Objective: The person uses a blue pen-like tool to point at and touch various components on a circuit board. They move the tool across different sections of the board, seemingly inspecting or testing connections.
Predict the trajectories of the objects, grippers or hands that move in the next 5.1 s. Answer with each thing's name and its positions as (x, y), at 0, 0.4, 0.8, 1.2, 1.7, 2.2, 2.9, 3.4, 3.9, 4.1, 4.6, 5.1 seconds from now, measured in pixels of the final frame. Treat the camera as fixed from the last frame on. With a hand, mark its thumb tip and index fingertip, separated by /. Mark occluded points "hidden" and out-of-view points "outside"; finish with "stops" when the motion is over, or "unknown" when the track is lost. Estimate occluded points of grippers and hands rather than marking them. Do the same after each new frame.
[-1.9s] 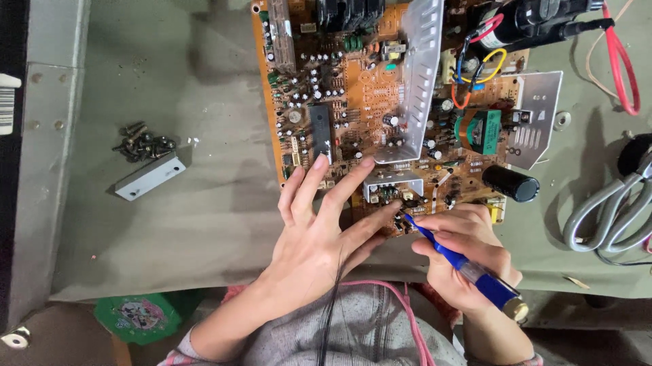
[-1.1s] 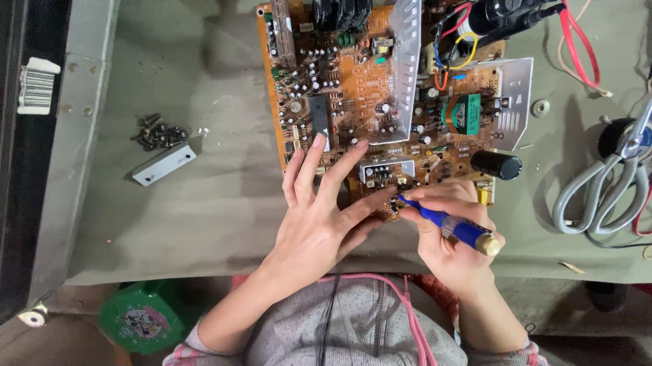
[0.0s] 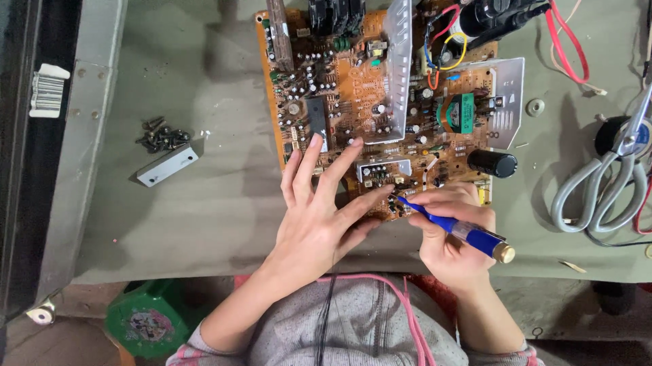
blue pen-like screwdriver: (454, 227) (450, 222) (445, 226) (490, 245) (473, 221) (466, 223) (468, 230) (462, 224) (452, 225) (449, 226) (483, 237) (464, 235)
left hand: (378, 218)/(388, 186) (379, 215)/(390, 188) (382, 213)/(390, 190) (380, 214)/(380, 180) (375, 212)/(370, 186) (372, 208)/(372, 187) (385, 186)/(388, 189) (389, 184)/(378, 190) (382, 181)/(378, 192) (387, 181)/(379, 189) (385, 189)/(384, 189) (392, 193)/(378, 202)
right hand: (414, 215)/(435, 212) (410, 210)/(436, 206) (406, 211)/(428, 208) (450, 226)/(479, 227) (435, 202)/(464, 206) (425, 203)/(452, 205) (426, 224)/(444, 210) (421, 214)/(442, 206) (411, 207)/(429, 209) (411, 212)/(425, 209) (442, 234)/(458, 219) (422, 227)/(435, 216)

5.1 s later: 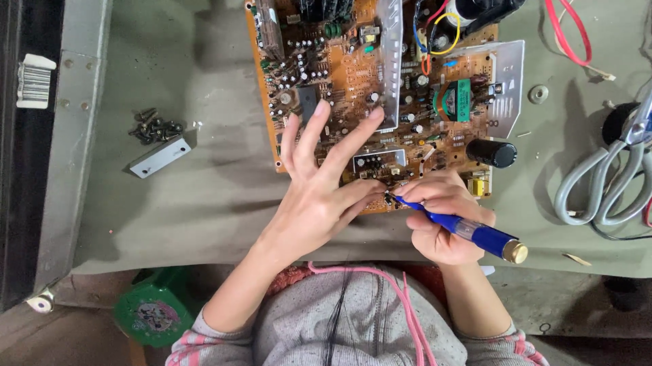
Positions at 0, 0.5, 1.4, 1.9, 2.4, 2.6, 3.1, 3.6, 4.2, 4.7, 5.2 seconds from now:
blue pen-like screwdriver: (456, 225) (441, 225) (473, 233) (463, 243) (452, 233) (443, 229) (466, 240) (475, 242) (525, 247) (557, 246) (617, 244)
left hand: (384, 183)/(370, 192) (381, 182)/(369, 201) (379, 180)/(372, 189) (375, 193)/(369, 198) (375, 190)/(362, 199) (375, 184)/(356, 201) (381, 192)/(369, 198) (380, 191)/(374, 201) (414, 209)/(402, 200) (435, 195)/(414, 215) (446, 217)/(438, 217)
right hand: (414, 217)/(428, 206) (403, 218)/(415, 207) (431, 227)/(447, 214) (416, 231)/(439, 217) (407, 224)/(422, 213) (398, 217)/(417, 209) (421, 224)/(441, 215) (428, 229)/(453, 219) (487, 232)/(508, 227) (526, 235)/(532, 229) (607, 244)/(591, 229)

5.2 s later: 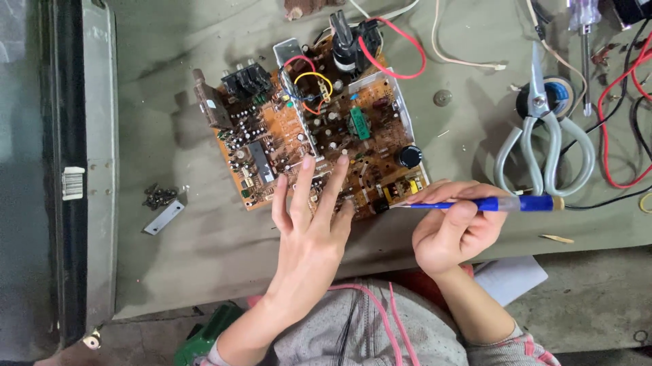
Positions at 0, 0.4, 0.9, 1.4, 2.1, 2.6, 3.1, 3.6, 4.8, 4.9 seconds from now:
blue pen-like screwdriver: (481, 204) (484, 196) (471, 196) (463, 197) (447, 192) (497, 226) (481, 197) (452, 272) (402, 278) (395, 280)
orange circuit board: (312, 134) (312, 134) (312, 134) (312, 134) (319, 129) (315, 136) (316, 173) (290, 188) (349, 155) (350, 154)
left hand: (347, 212)/(343, 214) (350, 238)/(355, 198) (342, 245)/(349, 223) (292, 250)/(280, 225) (326, 206)/(320, 191) (300, 192)/(313, 192) (288, 275)/(306, 280) (264, 319)/(247, 326) (287, 173)/(295, 184) (292, 165)/(294, 178)
right hand: (465, 205)/(466, 197) (475, 194)/(463, 194) (474, 192)/(453, 194) (460, 189)/(438, 195) (435, 184)/(424, 190) (506, 203)/(499, 231) (456, 209)/(459, 193) (396, 265)/(396, 278) (362, 263)/(375, 293) (365, 264)/(357, 278)

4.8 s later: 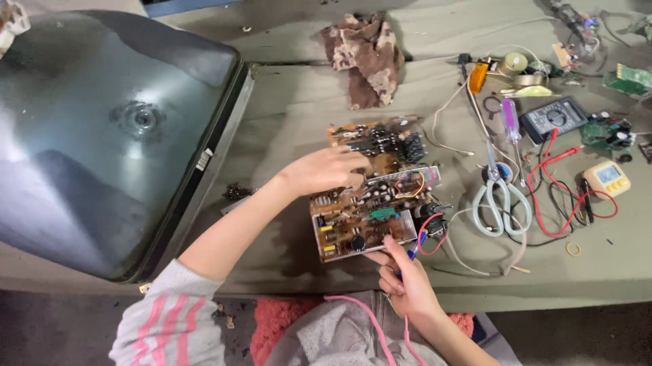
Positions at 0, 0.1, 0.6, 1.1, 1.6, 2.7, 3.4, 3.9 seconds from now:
blue pen-like screwdriver: (415, 250) (409, 251) (420, 261) (405, 270) (354, 267) stops
left hand: (343, 177)/(349, 181) (347, 173)/(349, 178) (320, 203)/(320, 198) (318, 233)/(314, 229) (318, 231)/(315, 232) (330, 230)/(328, 225) (328, 234)/(324, 222) (320, 225)/(321, 221)
right hand: (387, 239)/(394, 263) (389, 238)/(381, 252) (402, 259)/(377, 249) (380, 263)/(371, 265) (337, 251)/(343, 251) stops

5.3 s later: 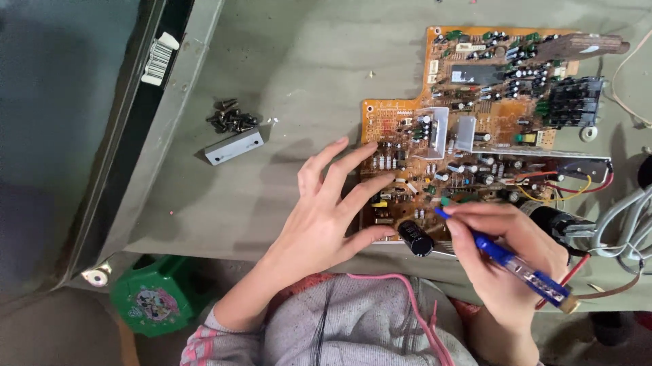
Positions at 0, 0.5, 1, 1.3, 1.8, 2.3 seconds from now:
blue pen-like screwdriver: (501, 256) (470, 254) (466, 252) (466, 247) (486, 249) (492, 261)
right hand: (452, 213)/(458, 227) (425, 219)/(432, 225) (419, 217)/(428, 224) (416, 215)/(427, 219) (441, 211)/(448, 225) (451, 216)/(445, 228)

